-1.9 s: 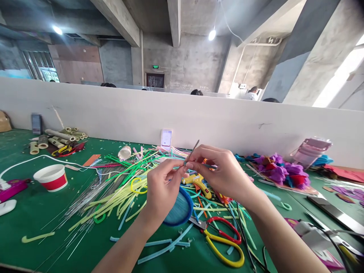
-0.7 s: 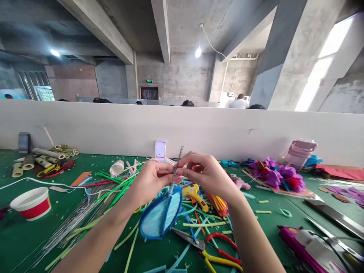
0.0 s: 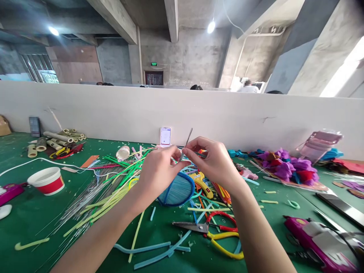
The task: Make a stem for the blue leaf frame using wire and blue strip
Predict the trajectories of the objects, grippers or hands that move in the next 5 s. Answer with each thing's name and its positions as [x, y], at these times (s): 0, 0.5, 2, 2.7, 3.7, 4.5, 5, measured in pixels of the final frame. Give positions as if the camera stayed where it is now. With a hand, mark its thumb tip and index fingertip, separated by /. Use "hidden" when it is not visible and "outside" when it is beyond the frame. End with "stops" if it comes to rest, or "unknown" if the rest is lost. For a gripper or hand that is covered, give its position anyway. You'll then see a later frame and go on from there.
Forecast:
blue leaf frame with wire stem: [177, 189] [175, 185] [171, 203] [182, 202] [177, 210] [177, 221] [170, 223]
light blue pipe cleaner strip: [190, 156] [186, 154] [189, 159] [192, 159] [193, 158] [192, 161] [209, 178]
left hand: [187, 159]/[182, 160] [183, 157]/[182, 168] [194, 163]/[187, 157] [194, 165]/[198, 168] [203, 176]/[195, 160] [193, 165]/[194, 172] [190, 172]/[194, 181]
right hand: [185, 150]/[185, 153] [187, 151]/[184, 154] [188, 151]/[191, 156] [191, 155]/[191, 160] [192, 156]/[194, 161] [185, 156]/[186, 157] [182, 159]/[183, 164]

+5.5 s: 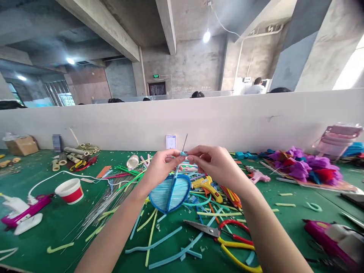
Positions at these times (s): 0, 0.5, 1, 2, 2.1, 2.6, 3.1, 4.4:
blue leaf frame with wire stem: [171, 192] [165, 203] [180, 211] [160, 208] [167, 207] [177, 202] [171, 227] [171, 207]
light blue pipe cleaner strip: [189, 155] [194, 156] [194, 156] [192, 153] [195, 155] [202, 154] [194, 163] [190, 155]
left hand: [188, 157]/[186, 157] [189, 155]/[188, 158] [189, 157]/[188, 163] [187, 156]/[190, 157] [192, 160]/[194, 162] [192, 158]/[192, 163] [195, 165]/[200, 175] [195, 160]/[193, 162]
right hand: [189, 158]/[188, 160] [194, 154]/[194, 158] [191, 155]/[193, 160] [187, 150]/[186, 152] [188, 153]/[188, 156] [190, 150]/[188, 155] [194, 159]/[195, 162] [190, 154]/[188, 155]

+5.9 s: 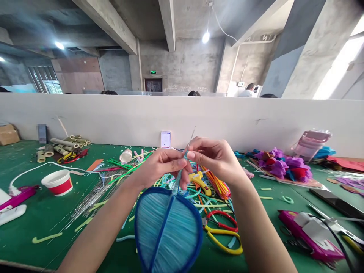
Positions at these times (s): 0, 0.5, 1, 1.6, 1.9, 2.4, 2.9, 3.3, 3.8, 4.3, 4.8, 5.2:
blue leaf frame with wire stem: [168, 227] [175, 199] [165, 198] [165, 193] [168, 202] [174, 202] [168, 191] [172, 202] [175, 195] [173, 184] [180, 195] [176, 190]
left hand: [189, 162]/[191, 173] [185, 155]/[184, 159] [190, 161]/[188, 166] [187, 152]/[185, 155] [190, 154]/[190, 164] [190, 157]/[192, 160] [184, 151]/[180, 157] [185, 153]/[190, 157] [189, 155]/[182, 156] [189, 155]/[187, 160] [194, 157]/[189, 149] [189, 151]/[186, 155]
right hand: [186, 155]/[188, 156] [186, 144]/[186, 147] [189, 153]/[191, 155] [184, 147]/[184, 151] [186, 148]/[186, 153] [182, 149]/[186, 153] [180, 146]/[180, 150] [181, 149]/[184, 151] [178, 145]/[185, 150] [182, 149]/[184, 152] [184, 145]/[189, 150] [185, 143]/[186, 147]

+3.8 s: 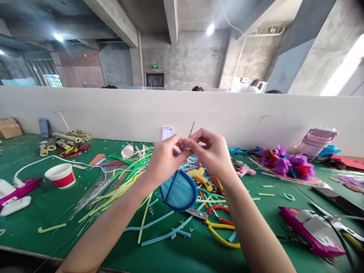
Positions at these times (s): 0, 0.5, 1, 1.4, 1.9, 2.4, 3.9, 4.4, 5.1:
blue leaf frame with wire stem: [178, 190] [176, 178] [183, 189] [180, 184] [174, 190] [176, 186] [177, 190] [172, 187] [164, 189]
light blue pipe cleaner strip: [189, 146] [189, 145] [191, 147] [190, 144] [189, 142] [198, 145] [187, 150] [184, 144] [191, 142]
left hand: [193, 150]/[185, 151] [193, 150]/[191, 155] [198, 152]/[193, 144] [193, 146]/[189, 150] [189, 145]/[191, 153] [189, 147]/[186, 150] [190, 156]/[195, 160] [191, 148]/[189, 156] [190, 147]/[188, 157]
right hand: [182, 140]/[189, 144] [186, 143]/[188, 147] [188, 139]/[194, 144] [189, 138]/[191, 142] [189, 139]/[188, 142] [187, 141]/[187, 144] [183, 146]/[186, 150] [183, 143]/[184, 146] [191, 140]/[188, 144]

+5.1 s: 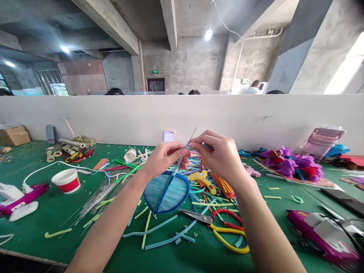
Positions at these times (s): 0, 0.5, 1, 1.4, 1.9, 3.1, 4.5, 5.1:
blue leaf frame with wire stem: [167, 192] [168, 180] [150, 176] [168, 179] [172, 197] [177, 200] [189, 194] [176, 182]
light blue pipe cleaner strip: [192, 145] [199, 141] [190, 142] [191, 139] [197, 144] [193, 146] [195, 148] [192, 145]
left hand: [191, 150]/[189, 160] [193, 144]/[192, 139] [185, 144]/[189, 144] [188, 142]/[189, 142] [191, 145]/[193, 151] [194, 150]/[198, 158] [197, 154]/[195, 157] [189, 149]/[185, 157]
right hand: [192, 143]/[189, 147] [197, 139]/[194, 140] [194, 146]/[191, 150] [196, 140]/[198, 144] [189, 144]/[190, 145] [189, 145]/[191, 149] [187, 144]/[196, 150] [200, 143]/[193, 147]

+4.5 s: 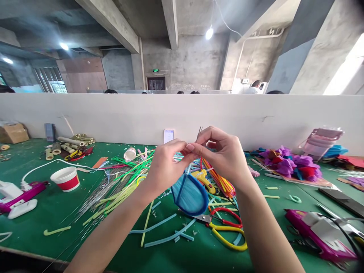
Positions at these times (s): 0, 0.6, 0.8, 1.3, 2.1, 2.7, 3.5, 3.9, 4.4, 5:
blue leaf frame with wire stem: [189, 193] [176, 180] [178, 184] [184, 196] [193, 191] [187, 198] [189, 193] [184, 196] [185, 208] [177, 197]
light blue pipe cleaner strip: [195, 147] [193, 144] [192, 145] [196, 152] [207, 146] [200, 148] [197, 154] [196, 152] [198, 158] [185, 136]
left hand: [197, 153]/[195, 156] [190, 148]/[186, 155] [189, 148]/[184, 157] [200, 157]/[200, 168] [201, 154]/[198, 153] [204, 159]/[198, 154] [207, 162]/[199, 155] [201, 159]/[197, 164] [202, 165]/[204, 175] [198, 149]/[198, 157]
right hand: [188, 143]/[197, 149] [200, 141]/[193, 146] [200, 143]/[193, 147] [196, 148]/[194, 151] [191, 142]/[198, 147] [189, 145]/[196, 148] [191, 148]/[201, 151] [195, 148]/[195, 151] [196, 152]/[199, 157] [194, 139]/[194, 141]

